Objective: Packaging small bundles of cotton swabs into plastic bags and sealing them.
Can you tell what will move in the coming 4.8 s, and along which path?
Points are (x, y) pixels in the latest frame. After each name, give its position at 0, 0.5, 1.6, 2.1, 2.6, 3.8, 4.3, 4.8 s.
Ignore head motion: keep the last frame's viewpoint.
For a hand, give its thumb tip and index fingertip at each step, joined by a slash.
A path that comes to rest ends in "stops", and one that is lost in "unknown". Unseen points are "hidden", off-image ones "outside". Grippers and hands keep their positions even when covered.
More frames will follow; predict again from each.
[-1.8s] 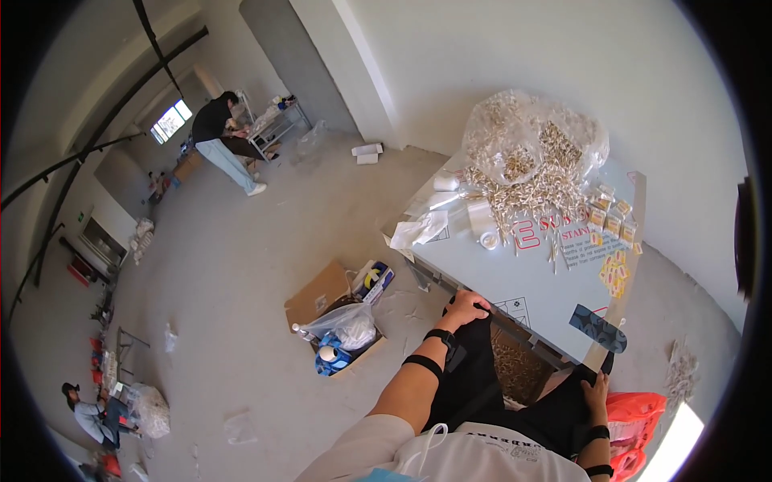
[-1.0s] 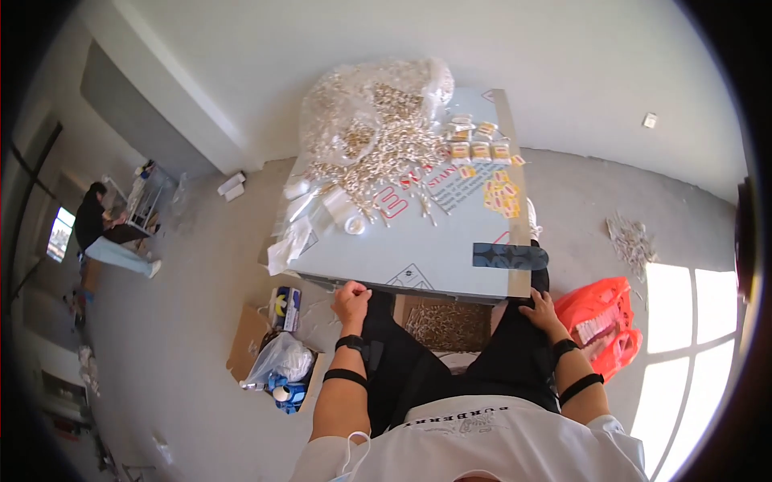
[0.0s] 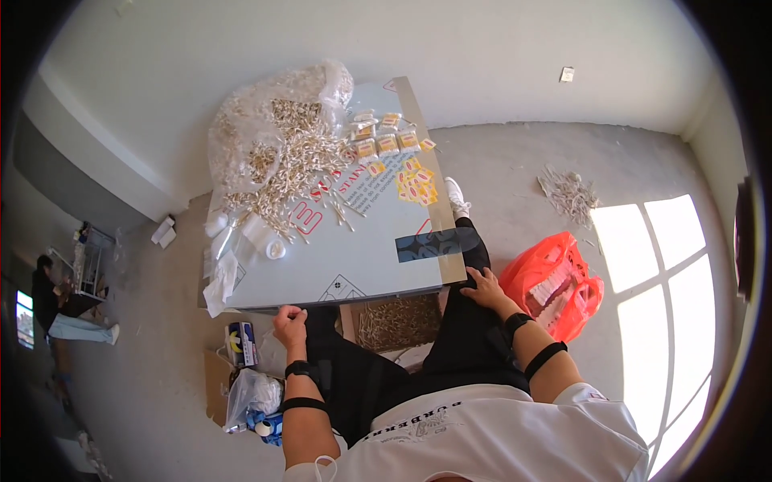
clear packet of cotton swabs with yellow label: (367, 151) (367, 151) (367, 151) (365, 148) (367, 180) (389, 217) (379, 221) (375, 219)
left hand: (303, 311)/(297, 312) (304, 312)/(297, 313) (325, 283)/(322, 282) (327, 281)/(324, 280) (336, 226)/(328, 222) (381, 233)/(363, 221) (355, 241)/(350, 221) (364, 234)/(348, 222)

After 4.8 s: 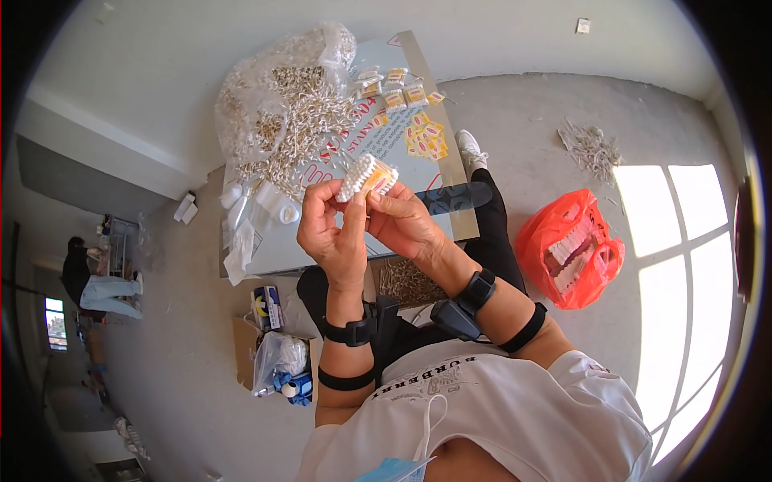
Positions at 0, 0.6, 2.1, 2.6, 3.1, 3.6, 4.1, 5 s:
clear packet of cotton swabs with yellow label: (368, 181) (367, 183) (371, 206) (370, 209) (375, 205) (411, 222) (414, 224) (419, 220)
left hand: (360, 196)/(344, 185) (375, 193)/(347, 165) (375, 216)/(363, 193) (374, 211)/(360, 197) (379, 208)/(365, 193) (413, 225)/(409, 213) (415, 225)/(413, 216) (415, 220)/(417, 216)
right hand: (372, 192)/(355, 175) (374, 191)/(354, 183) (382, 215)/(374, 189) (384, 210)/(378, 191) (390, 208)/(376, 189) (418, 223)/(413, 213) (423, 224)/(416, 213) (424, 215)/(422, 215)

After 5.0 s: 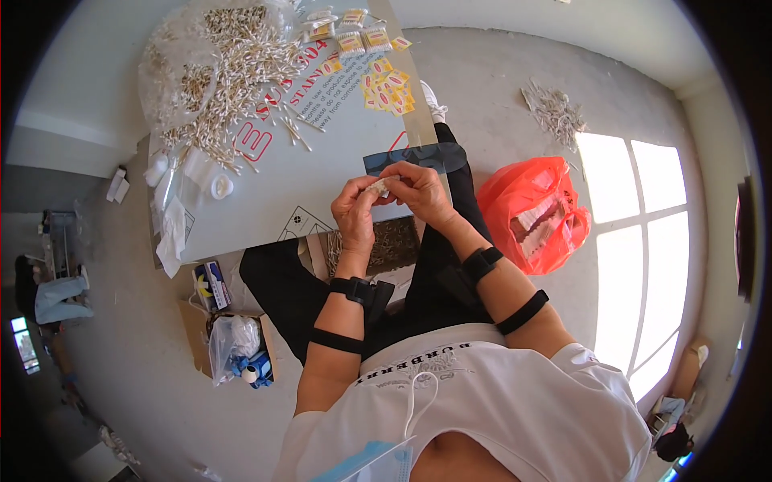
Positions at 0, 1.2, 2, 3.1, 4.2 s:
clear packet of cotton swabs with yellow label: (380, 187) (382, 187) (365, 189) (370, 205) (381, 221)
left hand: (375, 187)/(378, 181) (387, 194)/(378, 176) (383, 188)/(370, 167) (399, 202)/(381, 177) (415, 212)/(404, 186)
right hand: (387, 181)/(384, 181) (393, 192)/(384, 174) (390, 183)/(381, 160) (375, 218)/(358, 193) (381, 227)/(361, 204)

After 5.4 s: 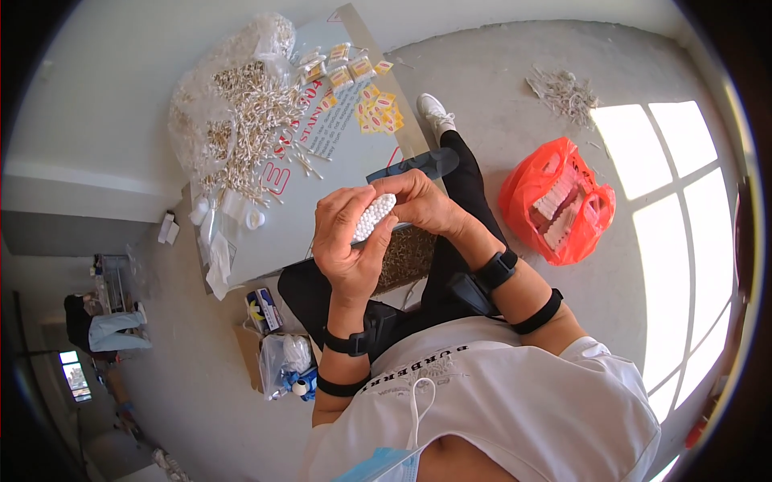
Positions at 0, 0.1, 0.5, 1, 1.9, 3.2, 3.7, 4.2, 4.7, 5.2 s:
clear packet of cotton swabs with yellow label: (374, 217) (374, 218) (376, 220) (373, 221) (365, 215) (366, 215) (351, 219) stops
left hand: (391, 215)/(372, 191) (391, 216)/(372, 194) (392, 219)/(374, 195) (390, 217)/(376, 197) (386, 215)/(367, 192) (383, 216)/(363, 195) (370, 213)/(352, 197) (363, 219)/(348, 200) (363, 221)/(343, 211) (364, 226)/(346, 218)
right hand: (374, 222)/(358, 204) (376, 225)/(358, 205) (375, 226)/(360, 207) (375, 228)/(358, 207) (368, 219)/(355, 202) (368, 216)/(354, 199) (376, 221)/(352, 182) (361, 219)/(344, 194) (368, 207)/(357, 200) (370, 194)/(375, 199)

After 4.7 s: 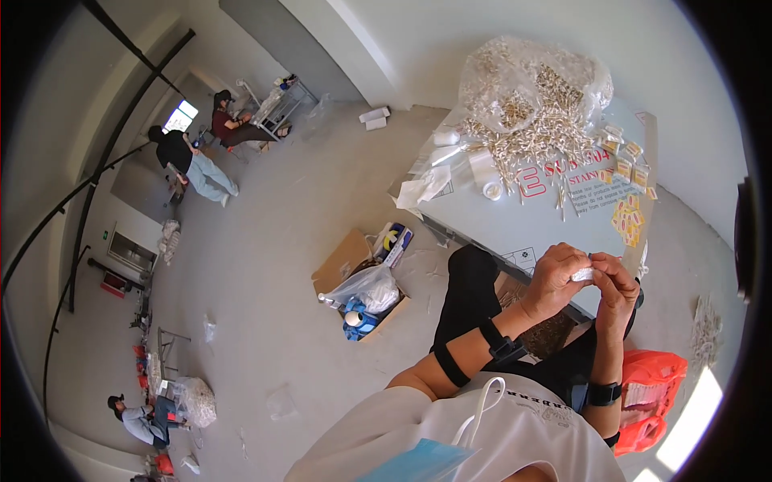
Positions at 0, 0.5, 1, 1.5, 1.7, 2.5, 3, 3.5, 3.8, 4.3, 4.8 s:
clear packet of cotton swabs with yellow label: (583, 275) (581, 275) (559, 266) (563, 267) (563, 276) (574, 282) stops
left hand: (586, 281)/(590, 263) (583, 284)/(583, 269) (557, 243)/(561, 240) (554, 249)/(557, 237) (557, 268)/(564, 232) (575, 295)/(584, 270) (582, 294)/(587, 274) (581, 271)/(579, 269) (578, 273)/(578, 271) (570, 276)/(573, 273) (567, 280)/(575, 274)
right hand: (596, 277)/(597, 265) (601, 270)/(599, 276) (564, 288)/(561, 286) (574, 287)/(571, 296) (573, 293)/(575, 299) (582, 297)/(586, 277) (583, 294)/(589, 277) (578, 290)/(582, 277) stops

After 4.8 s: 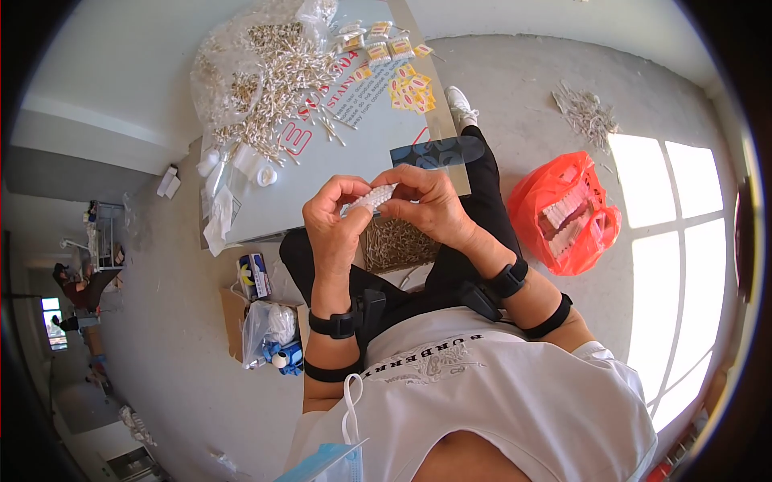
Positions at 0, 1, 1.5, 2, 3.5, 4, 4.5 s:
clear packet of cotton swabs with yellow label: (373, 199) (405, 182) (411, 179) (409, 181) (407, 179) (411, 183) (413, 184)
left hand: (365, 205)/(368, 194) (402, 179)/(402, 177) (406, 183)/(407, 178) (406, 185)/(402, 178) (405, 186)/(401, 174) (400, 188)/(400, 179) (407, 187)/(405, 178)
right hand: (382, 209)/(374, 188) (408, 190)/(405, 177) (418, 186)/(412, 174) (417, 186)/(414, 175) (421, 184)/(414, 171) (423, 185)/(418, 174) (417, 188)/(416, 178)

